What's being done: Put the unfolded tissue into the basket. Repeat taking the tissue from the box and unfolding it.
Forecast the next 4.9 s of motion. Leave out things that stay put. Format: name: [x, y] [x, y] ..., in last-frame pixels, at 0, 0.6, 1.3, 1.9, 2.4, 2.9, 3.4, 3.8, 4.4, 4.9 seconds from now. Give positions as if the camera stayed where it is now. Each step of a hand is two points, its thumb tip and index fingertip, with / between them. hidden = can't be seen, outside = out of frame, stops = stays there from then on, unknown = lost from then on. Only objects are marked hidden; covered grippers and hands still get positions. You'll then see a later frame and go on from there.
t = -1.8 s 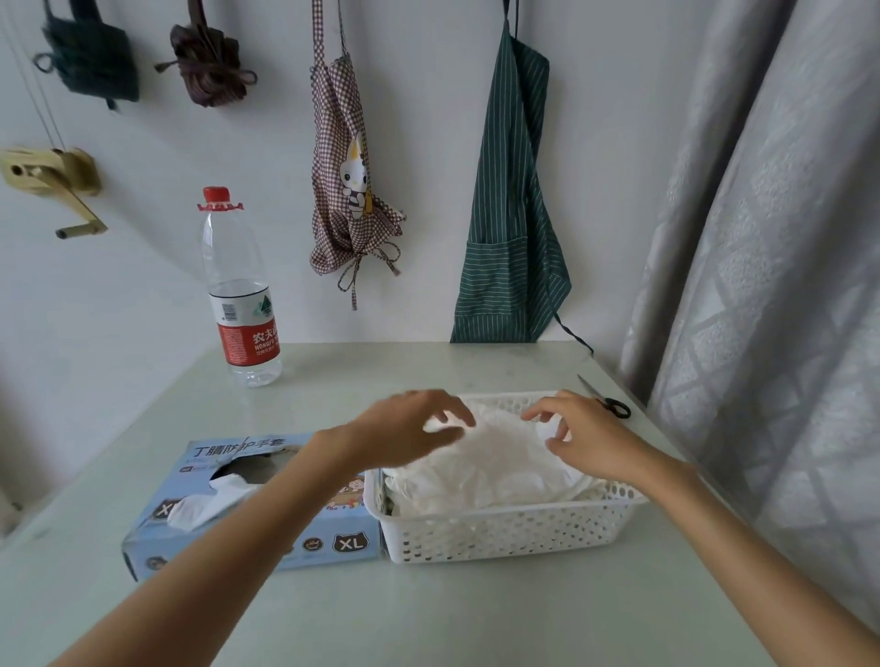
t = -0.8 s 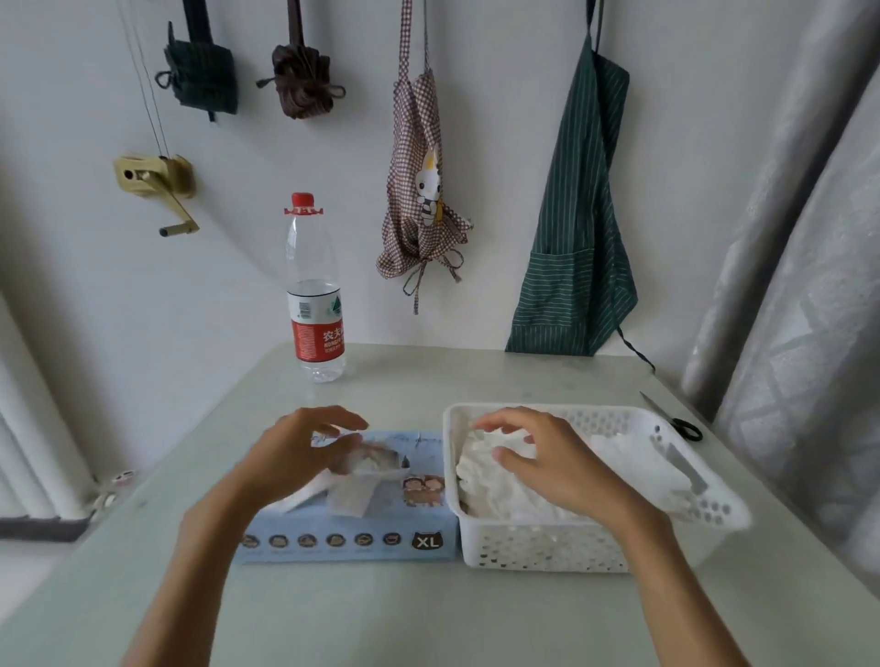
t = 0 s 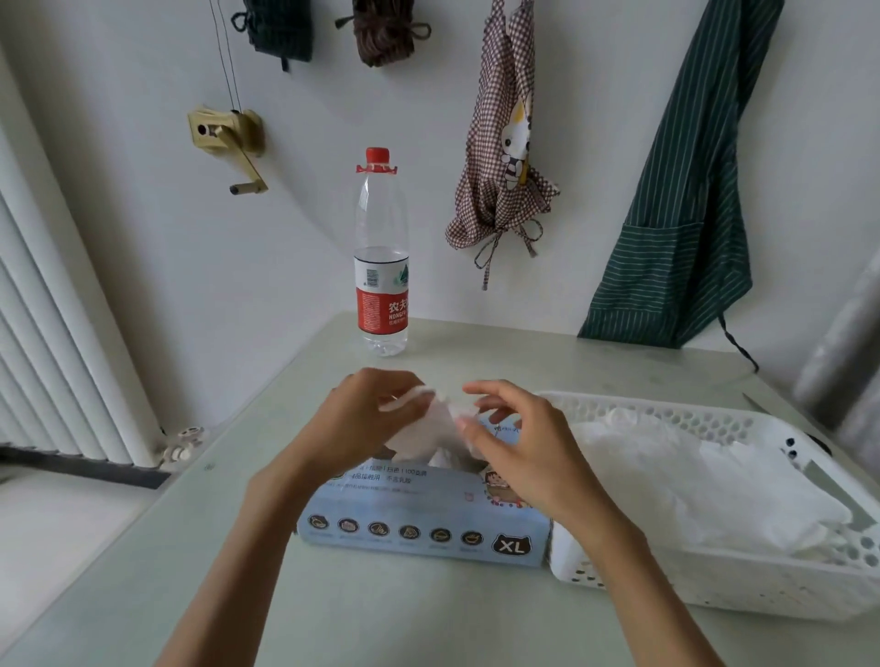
white disposable glove (tissue): [432, 426] [446, 432] [435, 426] [470, 433] [524, 380] [742, 355] [668, 402] [679, 471] [704, 481] [704, 481]
left hand: [434, 391]/[433, 413] [432, 393]/[435, 361] [429, 390]/[438, 380] [446, 408]/[448, 403] [450, 336]/[469, 356] [563, 301]/[584, 312] [541, 322]/[549, 324] [610, 390]/[604, 388] [680, 499]/[652, 414] [680, 482]/[640, 407]
right hand: [454, 418]/[456, 390] [474, 404]/[471, 409] [467, 437]/[468, 414] [541, 418]/[528, 418] [609, 307]/[602, 319] [827, 245]/[814, 276] [738, 334]/[760, 379] [759, 418]/[770, 424] [725, 520]/[696, 435] [734, 522]/[714, 434]

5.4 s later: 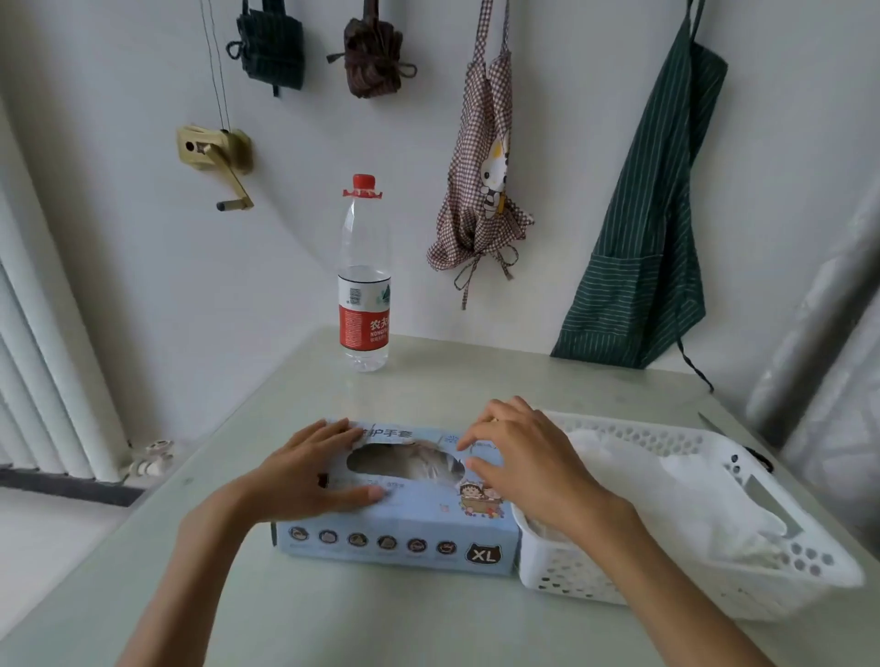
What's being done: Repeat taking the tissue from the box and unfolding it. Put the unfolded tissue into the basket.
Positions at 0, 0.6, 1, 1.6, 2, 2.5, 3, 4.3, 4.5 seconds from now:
white disposable glove (tissue): hidden [415, 471] [409, 450] [399, 449] [377, 446] [387, 474] [369, 469] [365, 438] [375, 444]
left hand: [382, 494]/[369, 421] [382, 498]/[368, 424] [382, 495]/[366, 424] [390, 433]/[390, 398] [329, 439]/[325, 431] [414, 464]/[394, 426] [369, 455]/[358, 420] [362, 412]/[361, 402] [377, 422]/[365, 386]
right hand: [458, 449]/[448, 433] [421, 472]/[427, 469] [404, 406]/[405, 412] [370, 378]/[369, 392] [410, 450]/[408, 430] [401, 433]/[409, 433] [429, 435]/[431, 431] [389, 437]/[399, 421] [411, 399]/[414, 399]

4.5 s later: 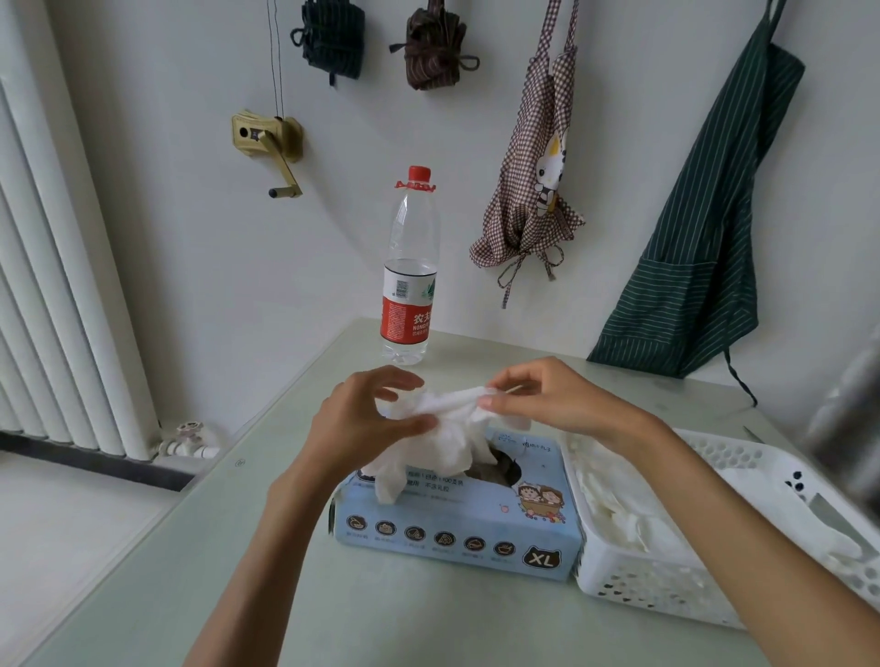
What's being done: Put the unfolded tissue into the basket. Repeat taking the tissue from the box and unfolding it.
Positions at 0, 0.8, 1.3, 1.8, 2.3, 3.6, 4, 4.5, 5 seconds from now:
white disposable glove (tissue): [437, 437] [451, 421] [458, 402] [500, 447] [613, 404] [816, 353] [747, 381] [671, 477] [686, 498]
left hand: [440, 415]/[425, 379] [437, 404]/[423, 403] [445, 401]/[424, 391] [516, 416]/[539, 369] [579, 371]/[566, 370] [665, 338]/[675, 368] [621, 324]/[617, 345] [629, 394]/[616, 402] [665, 427]/[639, 403]
right hand: [477, 395]/[477, 395] [495, 354]/[504, 374] [495, 369]/[494, 367] [533, 388]/[530, 373] [664, 326]/[646, 331] [863, 230]/[842, 241] [841, 287]/[829, 305] [765, 430]/[760, 440] [770, 454]/[780, 443]

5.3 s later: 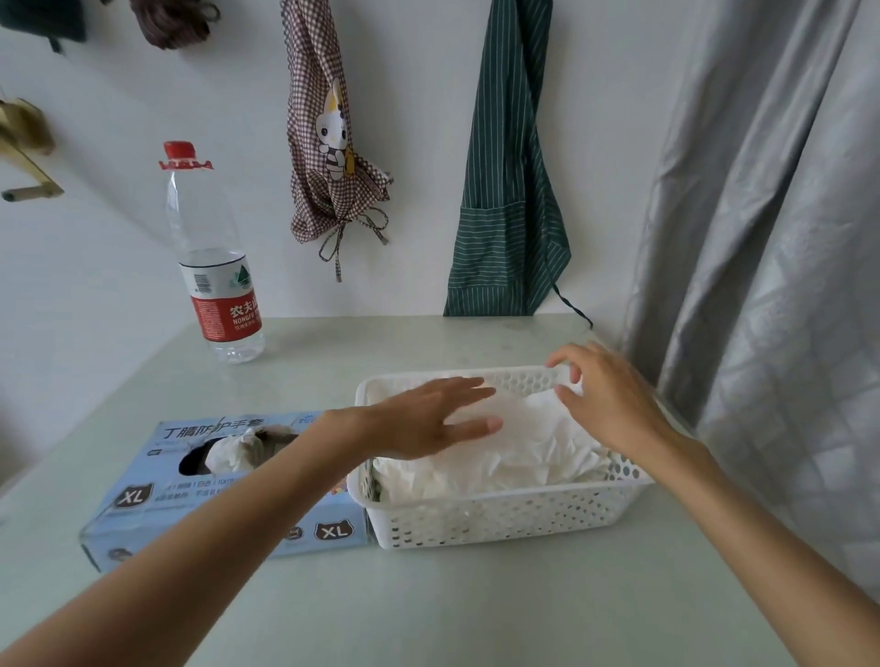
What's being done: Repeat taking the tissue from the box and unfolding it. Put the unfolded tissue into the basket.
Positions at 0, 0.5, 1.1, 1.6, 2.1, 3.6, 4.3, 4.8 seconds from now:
white disposable glove (tissue): [238, 451] [238, 451] [238, 451] [238, 451] [233, 452] [265, 341] [405, 347] [511, 356]
left hand: [497, 421]/[500, 385] [466, 487]/[466, 393] [421, 462]/[414, 444] [240, 456]/[240, 413] [224, 481]/[227, 428] [261, 324]/[263, 319] [413, 317]/[405, 313] [432, 343]/[440, 349]
right hand: [548, 379]/[545, 352] [524, 483]/[520, 407] [567, 448]/[550, 423] [365, 409]/[354, 411] [241, 440]/[255, 433] [289, 265]/[322, 261] [468, 300]/[476, 303] [565, 234]/[590, 273]

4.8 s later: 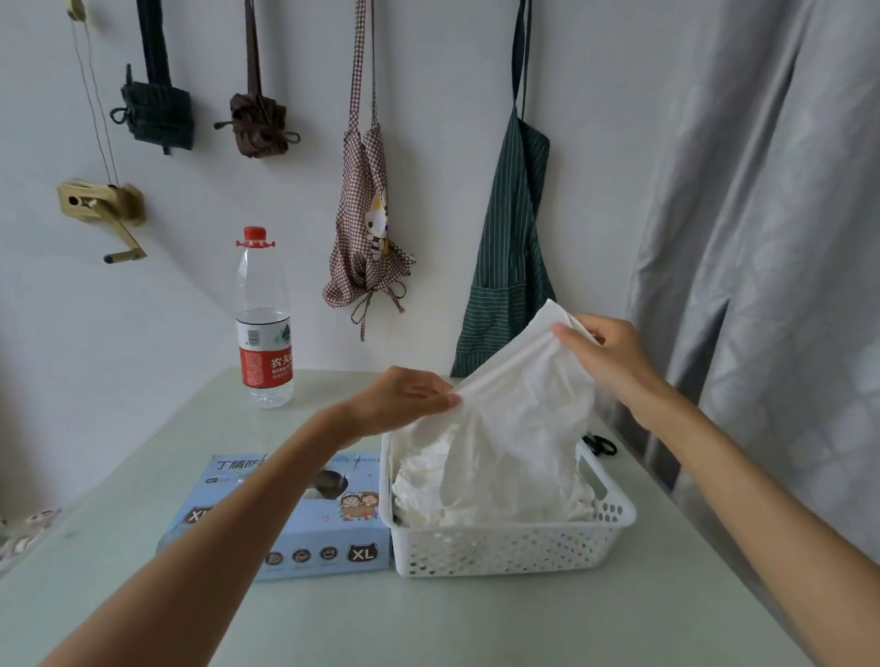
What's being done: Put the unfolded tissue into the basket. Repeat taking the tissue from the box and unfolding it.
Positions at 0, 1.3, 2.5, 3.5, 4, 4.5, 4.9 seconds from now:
white disposable glove (tissue): [516, 413] [469, 402] [488, 481] [477, 477] [465, 479] [486, 484] [486, 484]
left hand: [456, 399]/[461, 404] [403, 384]/[415, 396] [465, 425]/[460, 416] [445, 484]/[457, 448] [441, 460]/[448, 434] [477, 511]/[468, 431] [476, 523]/[457, 450]
right hand: [557, 324]/[575, 354] [500, 347]/[516, 383] [557, 438]/[564, 434] [506, 480]/[535, 503] [482, 478]/[490, 484] [530, 502]/[507, 464] [544, 529]/[516, 464]

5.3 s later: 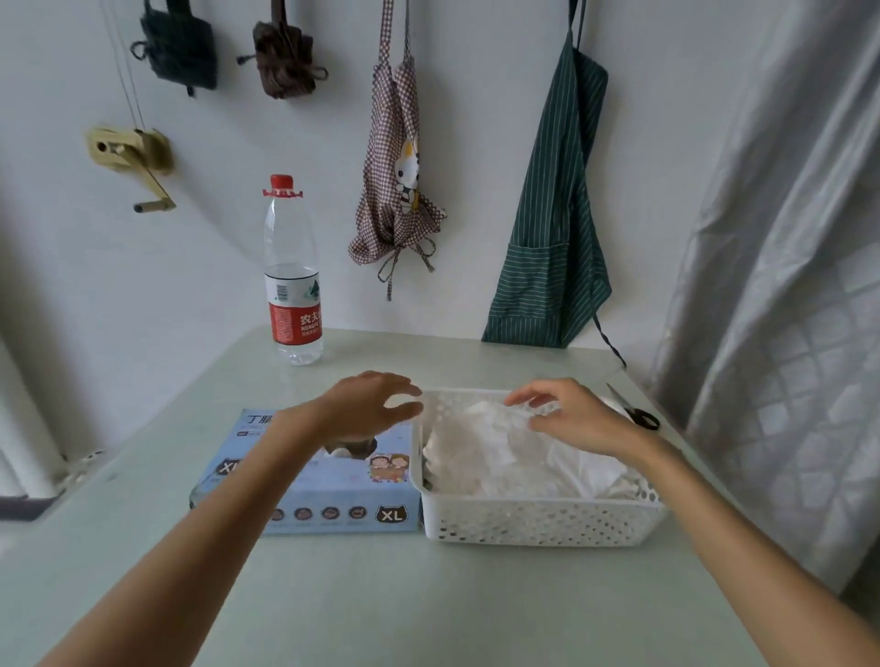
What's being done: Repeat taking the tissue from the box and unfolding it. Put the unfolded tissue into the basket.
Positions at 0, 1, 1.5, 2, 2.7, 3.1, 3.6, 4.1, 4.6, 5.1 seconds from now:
white disposable glove (tissue): [315, 430] [339, 416] [355, 351] [433, 355] [430, 337] [505, 441] [519, 454] [530, 453] [505, 449] [499, 454]
left hand: [424, 402]/[425, 384] [311, 452]/[300, 405] [314, 392]/[314, 360] [408, 318]/[409, 326] [393, 261]/[401, 295] [506, 383]/[489, 393] [531, 398]/[526, 369] [514, 457]/[516, 411] [501, 395]/[508, 381] [500, 395]/[486, 374]
right hand: [528, 421]/[501, 403] [360, 365]/[354, 364] [377, 271]/[377, 274] [469, 273]/[466, 280] [516, 250]/[507, 263] [587, 393]/[586, 393] [600, 412]/[605, 392] [576, 468]/[559, 426] [524, 407]/[518, 395] [524, 408]/[517, 400]

